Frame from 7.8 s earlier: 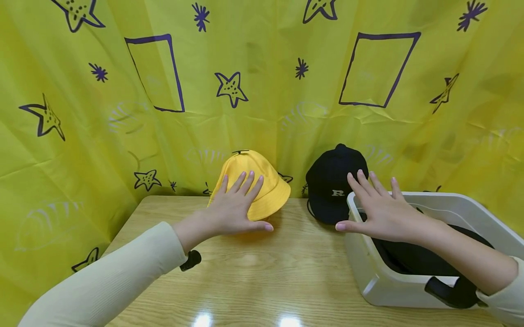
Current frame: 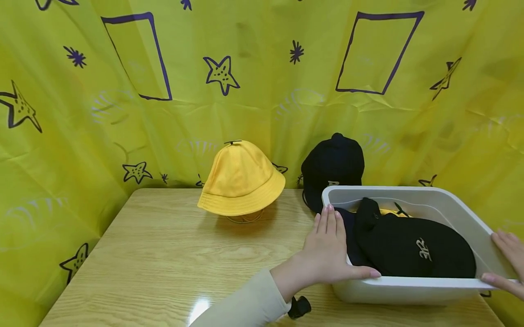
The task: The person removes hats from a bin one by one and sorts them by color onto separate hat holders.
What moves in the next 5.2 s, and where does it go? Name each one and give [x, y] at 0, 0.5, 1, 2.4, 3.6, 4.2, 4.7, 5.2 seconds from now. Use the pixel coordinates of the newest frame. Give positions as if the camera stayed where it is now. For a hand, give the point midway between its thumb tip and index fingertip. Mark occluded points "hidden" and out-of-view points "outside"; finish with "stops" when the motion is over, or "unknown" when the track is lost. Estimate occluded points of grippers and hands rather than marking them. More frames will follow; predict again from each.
white plastic bin: [411, 245] [407, 247] [397, 248] [366, 247] [337, 251] [326, 251] [320, 255] [308, 256]
right hand: [488, 247] [485, 250] [475, 247] [442, 254] [410, 256] [399, 255] [393, 264] [381, 267]

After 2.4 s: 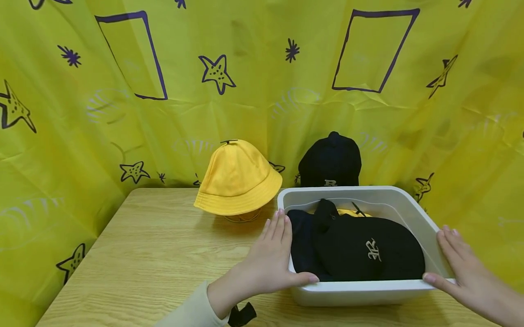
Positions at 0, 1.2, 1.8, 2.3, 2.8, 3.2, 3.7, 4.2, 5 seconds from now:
white plastic bin: [362, 246] [333, 250] [322, 250] [315, 254] [303, 255] stops
left hand: [308, 247] [276, 253] [262, 255] [252, 256] [239, 260] [233, 260] stops
right hand: [438, 252] [405, 255] [394, 254] [388, 263] [376, 266] [371, 267] [375, 263] [370, 256] [358, 237]

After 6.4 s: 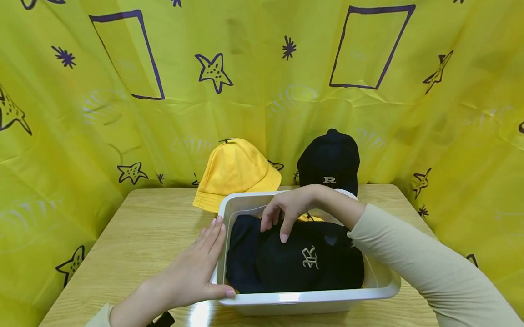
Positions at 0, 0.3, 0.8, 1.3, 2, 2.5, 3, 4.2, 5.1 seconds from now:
black cap with gothic R: [309, 255] [309, 255] [310, 257] [315, 258] [314, 243] [299, 205] [295, 190] [272, 144] [300, 107]
right hand: [276, 236] [276, 245] [285, 256] [294, 254] [314, 221] [316, 181] [318, 159] [328, 159] [357, 124]

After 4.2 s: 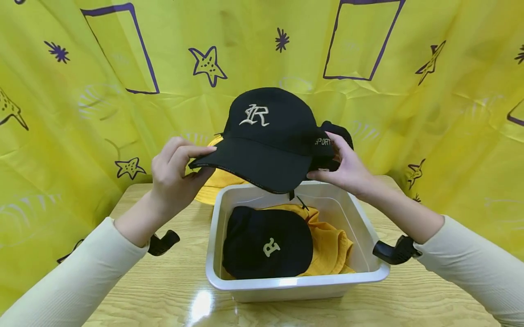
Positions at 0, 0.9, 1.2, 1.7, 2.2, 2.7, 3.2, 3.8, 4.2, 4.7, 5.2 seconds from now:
black cap with gothic R: [264, 136] [291, 99] [299, 89] [324, 62] [335, 85] [329, 116] [325, 137] [325, 146] stops
left hand: [219, 153] [253, 115] [274, 104] [311, 86] [326, 109] [324, 138] [323, 161] [324, 175] [319, 180] [316, 174] [290, 182]
right hand: [320, 150] [347, 116] [343, 112] [369, 88] [372, 106] [363, 136] [355, 157] [355, 173] [353, 177] [351, 177] [345, 175]

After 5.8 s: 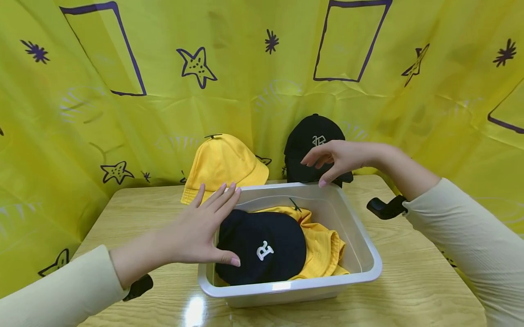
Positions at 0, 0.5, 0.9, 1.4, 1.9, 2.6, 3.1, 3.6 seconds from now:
dark navy cap with white R: [261, 246] [261, 246] [261, 246] [261, 246] [260, 247] [270, 244] [274, 238] [274, 218]
left hand: [245, 226] [225, 248] [218, 251] unknown
right hand: [315, 174] [283, 182] [257, 199] [237, 224] [233, 235] [254, 227] [275, 212] [291, 185]

